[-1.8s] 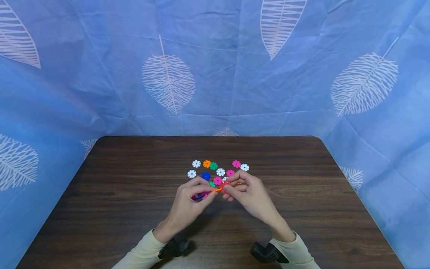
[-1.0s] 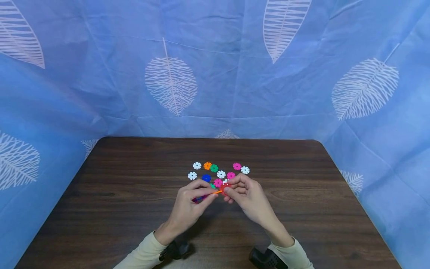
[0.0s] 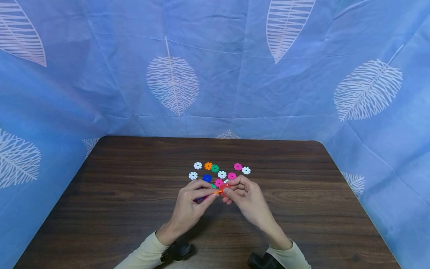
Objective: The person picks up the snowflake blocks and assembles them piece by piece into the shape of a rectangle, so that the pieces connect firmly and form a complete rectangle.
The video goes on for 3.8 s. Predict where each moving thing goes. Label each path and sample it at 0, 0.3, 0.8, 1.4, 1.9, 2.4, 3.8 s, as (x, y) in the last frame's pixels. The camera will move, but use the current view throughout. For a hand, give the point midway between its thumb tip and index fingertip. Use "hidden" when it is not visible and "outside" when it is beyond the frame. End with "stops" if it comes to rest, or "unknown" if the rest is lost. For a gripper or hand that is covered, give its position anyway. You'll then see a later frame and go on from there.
multicolored snowflake block chain: (204, 197) (204, 197) (201, 193) (199, 192) (200, 192) (198, 189) (196, 193)
red snowflake block: (224, 190) (224, 190) (221, 184) (218, 183) (220, 185) (200, 175) (206, 176)
orange snowflake block: hidden hidden hidden (239, 182) (239, 183) (240, 183) (242, 192)
left hand: (226, 195) (226, 194) (222, 190) (219, 188) (221, 189) (208, 177) (211, 177)
right hand: (233, 189) (232, 188) (240, 180) (249, 178) (246, 181) (245, 184) (248, 191)

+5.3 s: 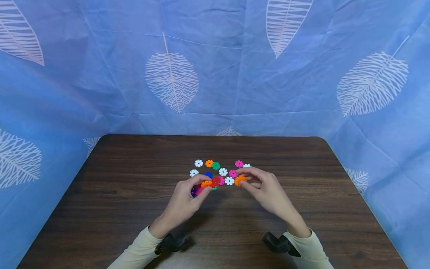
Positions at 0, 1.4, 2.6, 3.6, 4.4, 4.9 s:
multicolored snowflake block chain: (202, 188) (204, 194) (208, 192) (207, 187) (201, 180) (197, 177)
red snowflake block: (216, 181) (221, 191) (224, 187) (218, 184) (212, 178) (204, 167)
orange snowflake block: (241, 180) (228, 186) (232, 182) (226, 181) (220, 173) (209, 159)
left hand: (220, 185) (225, 193) (227, 191) (222, 187) (216, 180) (204, 170)
right hand: (245, 180) (235, 188) (240, 182) (257, 166) (252, 167) (252, 171)

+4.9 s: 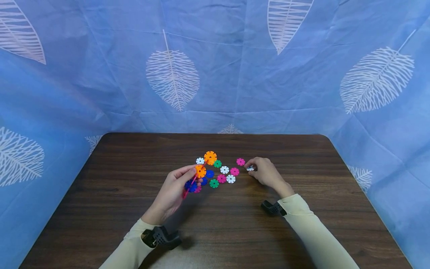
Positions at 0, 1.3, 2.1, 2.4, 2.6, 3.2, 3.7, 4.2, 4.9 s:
multicolored snowflake block chain: (198, 176) (198, 180) (200, 197) (202, 199) (202, 200) (203, 204) stops
red snowflake block: (205, 165) (202, 168) (208, 188) (209, 191) (210, 191) (211, 195) stops
orange snowflake block: (210, 158) (203, 159) (214, 182) (216, 185) (216, 185) (218, 189) stops
white snowflake block: (250, 169) (248, 180) (235, 173) (231, 177) (228, 180) (226, 182) (227, 185) (226, 188) (223, 186)
left hand: (205, 168) (205, 168) (218, 182) (220, 184) (220, 185) (222, 189) stops
right hand: (254, 170) (253, 179) (240, 175) (235, 179) (233, 180) (232, 182) (232, 187) stops

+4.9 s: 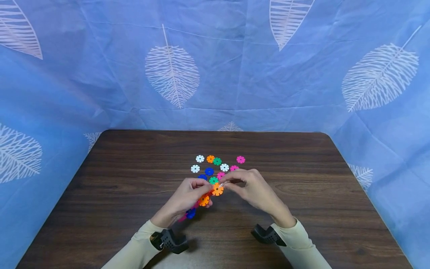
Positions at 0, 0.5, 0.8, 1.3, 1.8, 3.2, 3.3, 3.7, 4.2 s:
multicolored snowflake block chain: (202, 203) (198, 194) (200, 192) (201, 192) (204, 190) (204, 190) stops
red snowflake block: (210, 194) (204, 186) (204, 183) (206, 180) (207, 179) (206, 180) (206, 180) (207, 182) (208, 183)
orange snowflake block: (217, 190) (210, 179) (208, 174) (206, 170) (204, 170) (204, 170) (204, 170) (205, 171) (207, 173)
white snowflake block: (223, 185) (216, 172) (213, 165) (209, 161) (205, 160) (204, 161) (204, 161) (205, 162) (208, 165)
white snowflake block: (230, 177) (230, 177) (230, 177) (230, 177) (230, 176) (232, 183) (233, 183) (233, 185) (235, 188)
left hand: (221, 188) (216, 178) (213, 174) (213, 171) (211, 166) (210, 168) (210, 168) (212, 170) (213, 170)
right hand: (229, 187) (236, 174) (239, 171) (237, 173) (236, 176) (238, 183) (238, 184) (239, 185) (240, 188)

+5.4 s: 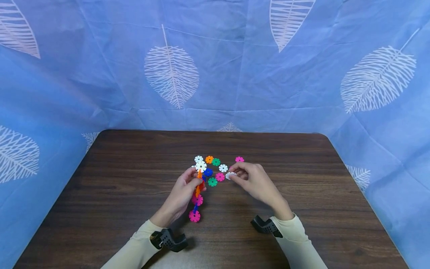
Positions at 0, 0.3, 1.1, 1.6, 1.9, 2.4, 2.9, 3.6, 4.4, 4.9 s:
multicolored snowflake block chain: (198, 194) (195, 197) (199, 199) (199, 201) (198, 201) (200, 201) (200, 203) (203, 208) stops
red snowflake block: (201, 186) (195, 186) (203, 189) (203, 191) (202, 191) (203, 192) (203, 193) (204, 197) stops
orange snowflake block: (200, 176) (195, 177) (204, 180) (205, 180) (203, 180) (205, 183) (205, 185) stops
white snowflake block: (201, 167) (195, 169) (206, 171) (207, 171) (205, 172) (208, 175) (207, 176) stops
white snowflake block: (230, 176) (230, 176) (225, 176) (224, 174) (222, 175) (220, 177) (220, 177) (219, 179) stops
left hand: (208, 174) (206, 175) (212, 172) (213, 170) (212, 170) (214, 176) stops
right hand: (236, 176) (235, 177) (231, 175) (231, 174) (229, 175) (227, 177) (227, 180) (225, 182) stops

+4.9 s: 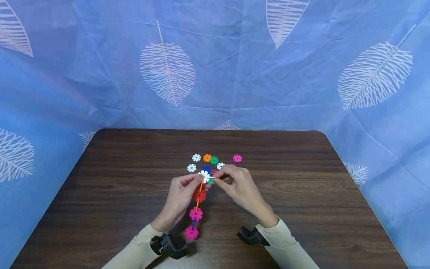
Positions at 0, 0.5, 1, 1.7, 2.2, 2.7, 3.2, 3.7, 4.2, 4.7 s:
right hand: (220, 181) (219, 180) (217, 181) (223, 173) (234, 167) (238, 169) (237, 168) (236, 168) (236, 174) (234, 173)

